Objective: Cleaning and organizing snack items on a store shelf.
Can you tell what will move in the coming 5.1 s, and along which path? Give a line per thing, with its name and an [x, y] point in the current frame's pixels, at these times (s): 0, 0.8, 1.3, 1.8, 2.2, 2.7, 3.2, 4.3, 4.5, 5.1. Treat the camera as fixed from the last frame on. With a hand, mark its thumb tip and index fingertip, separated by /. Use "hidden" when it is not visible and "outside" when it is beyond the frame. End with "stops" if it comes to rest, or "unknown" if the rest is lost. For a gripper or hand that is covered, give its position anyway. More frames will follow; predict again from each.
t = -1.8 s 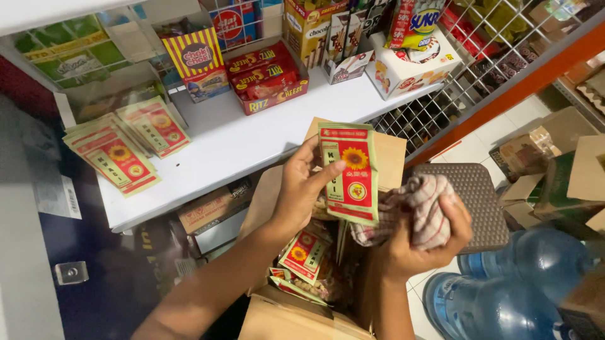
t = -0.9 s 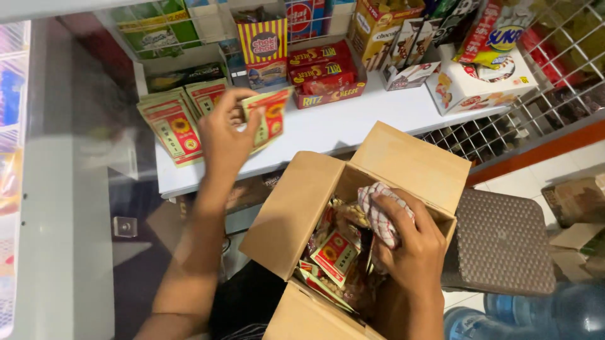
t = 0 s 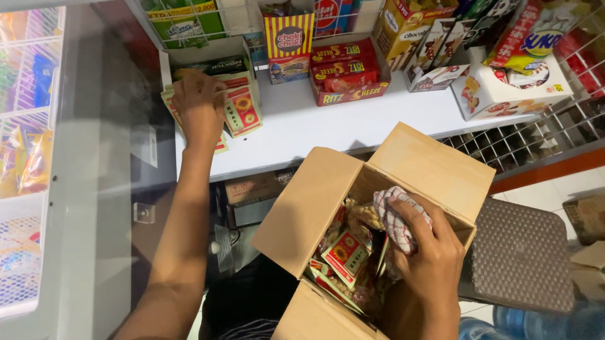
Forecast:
red and white checkered cloth: [399, 217] [487, 233] [514, 241] [498, 226] [462, 203] [508, 154] [489, 169] [461, 198] [466, 198] [437, 209]
red and green sunflower seed packet: [239, 110] [257, 99] stops
red and green sunflower seed packet: [346, 257] [346, 257] [396, 224] [472, 173] [484, 188] [443, 156] [440, 146] [405, 187] [405, 192] [381, 164]
left hand: [222, 99]/[221, 90] [331, 165]/[340, 151] [358, 264]/[366, 259] [456, 167]/[461, 165] [465, 163]/[498, 151] [444, 135]/[478, 102] [405, 133]/[436, 94] [398, 151]/[474, 166] [413, 189]/[452, 141] [372, 163]/[410, 126]
right hand: [398, 234]/[398, 201] [475, 225]/[519, 225] [498, 230]/[551, 236] [481, 223]/[527, 215] [452, 218]/[474, 187] [496, 159]/[534, 124] [485, 167]/[522, 144] [442, 204]/[466, 178] [454, 194]/[493, 174] [444, 190]/[458, 166]

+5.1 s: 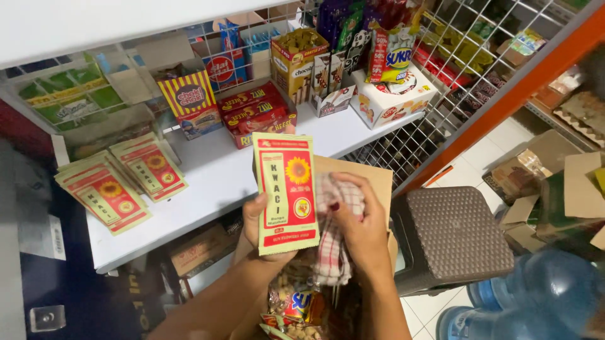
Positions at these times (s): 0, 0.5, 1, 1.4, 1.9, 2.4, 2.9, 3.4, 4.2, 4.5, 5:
red and white checkered cloth: [337, 217] [364, 201] [380, 198] [350, 202] [337, 208] [341, 213] [345, 210] [344, 204] [313, 223] [316, 234] [305, 235]
red and green sunflower seed packet: [285, 193] [330, 160] [339, 210] [320, 192] [292, 178] [310, 174] [325, 197] [317, 183] [276, 163] [177, 163] [154, 184]
left hand: [269, 194]/[297, 155] [303, 177]/[286, 137] [332, 217]/[357, 196] [297, 205]/[320, 169] [282, 190]/[292, 156] [295, 181]/[291, 146] [313, 187]/[347, 185] [296, 171]/[326, 164] [267, 164]/[281, 148] [173, 164]/[165, 155] [149, 185]/[127, 173]
right hand: [337, 200]/[342, 176] [343, 196]/[372, 178] [366, 195]/[390, 182] [338, 210]/[344, 187] [332, 219]/[333, 190] [320, 220]/[345, 189] [349, 212]/[366, 184] [342, 199]/[348, 170] [315, 234]/[306, 198] [318, 246]/[304, 212] [310, 244]/[297, 212]

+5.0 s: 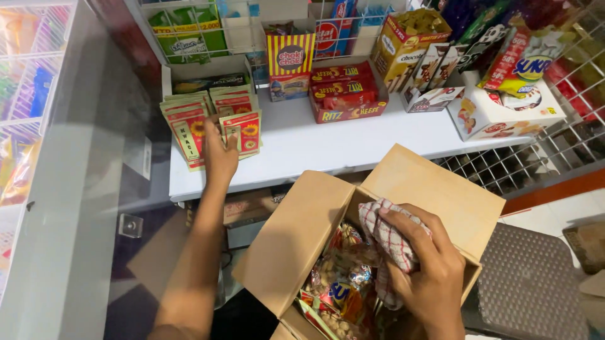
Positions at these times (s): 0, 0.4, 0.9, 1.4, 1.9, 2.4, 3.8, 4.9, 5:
red and white checkered cloth: [389, 238] [389, 236] [389, 234] [390, 235] [469, 223] [574, 335] [500, 240] [456, 250] [469, 238]
red and green sunflower seed packet: [241, 134] [242, 126] [242, 125] [244, 129] [290, 144] stops
red and green sunflower seed packet: hidden hidden hidden hidden hidden hidden [438, 231] [424, 192] [448, 191]
left hand: [235, 134]/[221, 117] [237, 129]/[216, 102] [222, 116]/[229, 94] [223, 119]/[227, 89] [375, 222]/[395, 204] [388, 285]/[392, 283] [441, 202]/[467, 215] [404, 169]/[414, 159] [406, 169]/[403, 152]
right hand: [389, 248]/[391, 212] [388, 245]/[390, 209] [386, 245]/[387, 210] [388, 246]/[390, 210] [460, 221]/[492, 205] outside [482, 237]/[513, 219] [444, 233]/[479, 219] [436, 233]/[476, 221]

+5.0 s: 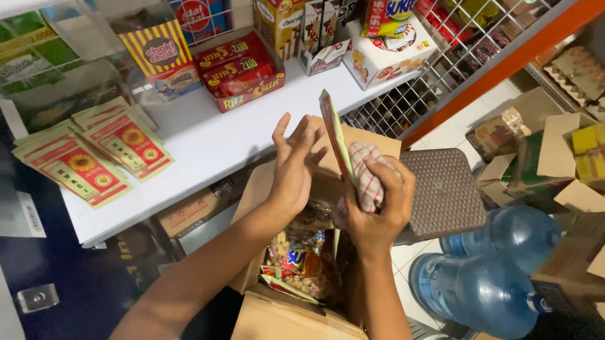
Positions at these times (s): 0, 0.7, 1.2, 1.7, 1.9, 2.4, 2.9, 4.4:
red and white checkered cloth: [365, 178] [316, 196] [325, 198] [362, 201] [374, 192] [381, 177] [362, 181] [302, 211]
red and green sunflower seed packet: [337, 140] [325, 159] [315, 165] [334, 164] [352, 157] [347, 184] [329, 163] [159, 146]
left hand: [299, 130]/[296, 114] [306, 134]/[347, 133] [306, 148]/[326, 132] [324, 149]/[335, 109] [324, 149]/[307, 105] [338, 172]/[369, 177] [308, 152]/[339, 152] [157, 150]/[154, 142]
right hand: [338, 183]/[365, 161] [327, 204]/[324, 178] [326, 202]/[325, 179] [366, 183]/[370, 160] [351, 182]/[371, 161] [372, 171]/[392, 159] [355, 178]/[364, 158] [306, 226]/[297, 196]

